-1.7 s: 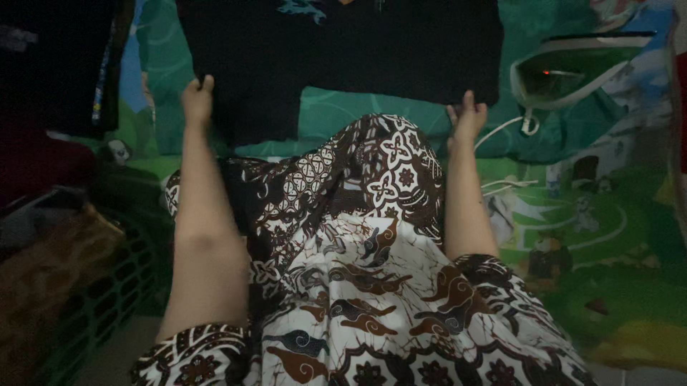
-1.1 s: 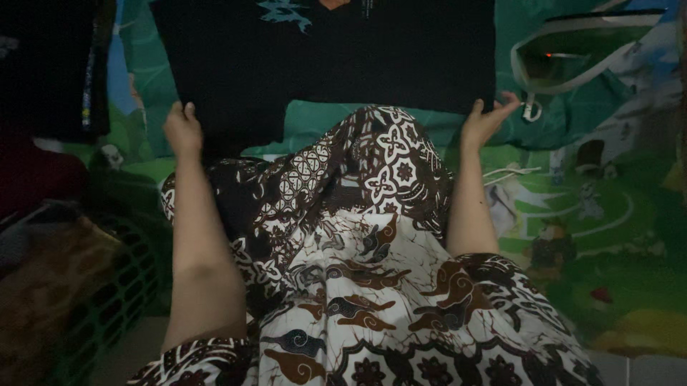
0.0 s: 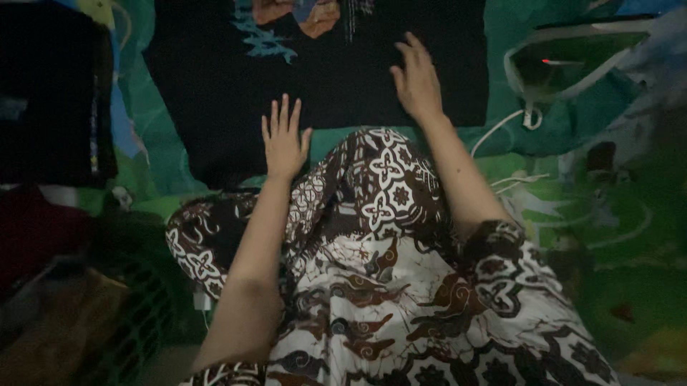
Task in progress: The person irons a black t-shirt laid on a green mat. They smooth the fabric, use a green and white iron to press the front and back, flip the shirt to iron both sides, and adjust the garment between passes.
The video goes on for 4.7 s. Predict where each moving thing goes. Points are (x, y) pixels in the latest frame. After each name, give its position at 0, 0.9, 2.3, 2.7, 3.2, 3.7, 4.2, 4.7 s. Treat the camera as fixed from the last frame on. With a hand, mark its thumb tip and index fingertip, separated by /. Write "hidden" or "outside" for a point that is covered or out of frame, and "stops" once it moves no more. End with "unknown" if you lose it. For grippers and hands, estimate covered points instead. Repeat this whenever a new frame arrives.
green and white iron: (567, 62) (567, 62) (567, 62) (543, 77) (404, 118) (491, 121) (406, 121) (355, 114)
left hand: (309, 131)/(296, 100) (311, 141)/(314, 122) (321, 156)/(303, 141) (320, 159)/(307, 147) (316, 163)/(309, 144) (304, 150)/(307, 135) (300, 154)/(301, 144) (214, 145)/(201, 151)
right hand: (396, 70)/(401, 45) (433, 96)/(453, 70) (490, 117)/(528, 119) (548, 74)/(582, 59) (378, 107)/(400, 93) (470, 109)/(496, 100) (381, 104)/(408, 96) (333, 98)/(360, 91)

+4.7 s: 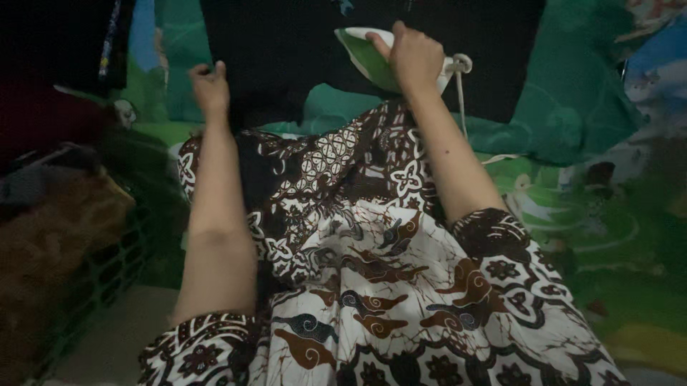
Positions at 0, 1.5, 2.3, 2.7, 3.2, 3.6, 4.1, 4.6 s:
green and white iron: (389, 59) (456, 73) (377, 63) (519, 46) (354, 29) outside outside outside
left hand: (221, 63)/(205, 66) (288, 105)/(283, 89) (282, 78)/(272, 84) (242, 57)/(235, 51) (209, 34)/(194, 18) (196, 37)/(190, 9) (192, 19)/(185, 1) (188, 19)/(182, 3)
right hand: (367, 38)/(396, 40) (440, 65)/(464, 53) (358, 52)/(378, 39) (537, 13)/(558, 19) (332, 20)/(350, 1) outside outside outside

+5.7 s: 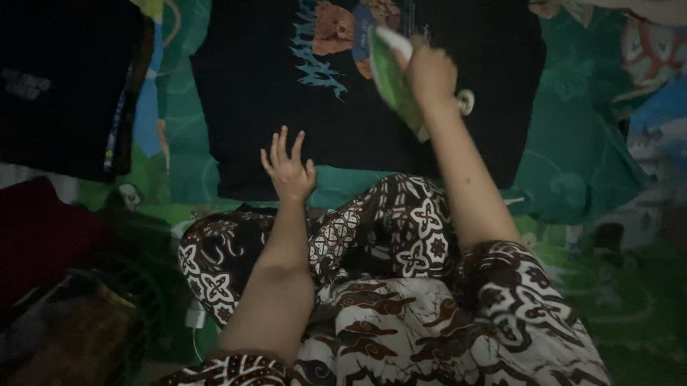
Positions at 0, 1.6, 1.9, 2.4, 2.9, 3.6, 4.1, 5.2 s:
green and white iron: (401, 80) hidden (508, 130) (424, 46) (522, 69) (459, 119) (515, 104) (383, 141)
left hand: (309, 161)/(301, 133) (305, 157)/(298, 131) (305, 157)/(299, 130) (305, 159)/(299, 133) (306, 160)/(301, 133) (303, 159)/(298, 132) (303, 157)/(298, 131) (318, 183)/(326, 165)

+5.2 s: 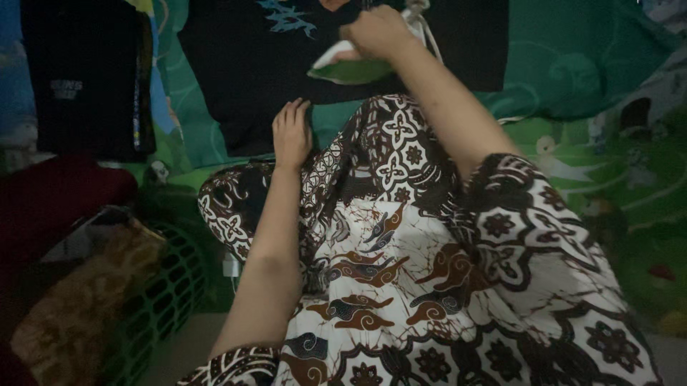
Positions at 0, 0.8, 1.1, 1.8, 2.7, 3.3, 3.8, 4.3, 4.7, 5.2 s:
black t-shirt with teddy bear print: (317, 41) (317, 41) (317, 41) (317, 41) (317, 41) (317, 41) (317, 41) (317, 41) (350, 29) (332, 45)
green and white iron: (360, 59) (444, 72) (363, 72) (517, 45) (511, 1) outside outside outside stops
left hand: (304, 126)/(306, 104) (296, 120)/(294, 108) (301, 132)/(297, 118) (306, 131)/(301, 123) (316, 123)/(315, 87) (319, 126)/(314, 88) (318, 126)/(314, 88) (280, 105)/(265, 87) (238, 115)/(213, 116) (172, 74)/(159, 70)
right hand: (336, 59)/(349, 39) (423, 68)/(445, 49) (341, 74)/(359, 51) (502, 24)/(533, 19) outside outside outside (475, 63)/(482, 49) (481, 78)/(469, 64) (559, 26)/(550, 14)

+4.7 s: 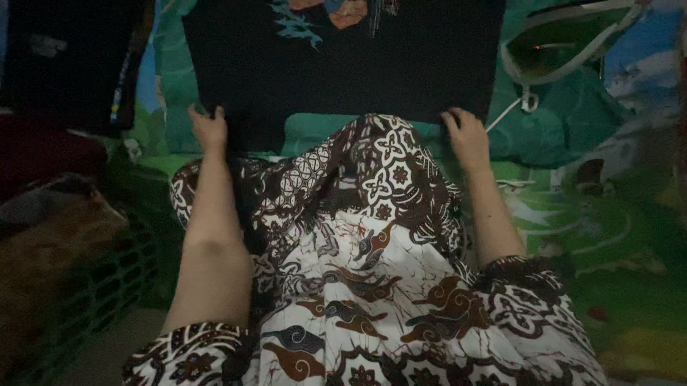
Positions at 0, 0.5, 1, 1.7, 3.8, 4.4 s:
black t-shirt with teddy bear print: (341, 56) (327, 59) (343, 90) (343, 119) (328, 105) (328, 105)
left hand: (219, 108)/(194, 103) (158, 53)/(145, 45) (188, 158)/(172, 152) (175, 245)/(155, 228) outside (179, 83)/(115, 58)
right hand: (454, 128)/(446, 113) (523, 100)/(517, 88) (505, 167)/(505, 162) (530, 212)/(525, 207) outside (443, 45)/(470, 13)

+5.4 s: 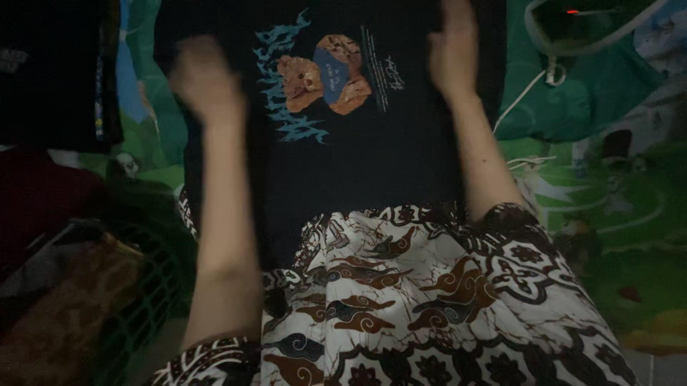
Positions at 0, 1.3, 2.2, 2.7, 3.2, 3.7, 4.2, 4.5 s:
green and white iron: (585, 21) hidden (510, 41) (380, 17) (471, 36) (418, 50) (443, 36) (521, 22)
left hand: (237, 72)/(205, 33) (295, 112)/(243, 78) (297, 114)/(242, 80) (294, 116)/(239, 82) (294, 116)/(239, 83) (293, 113)/(239, 77) (276, 127)/(231, 88) (265, 127)/(233, 113)

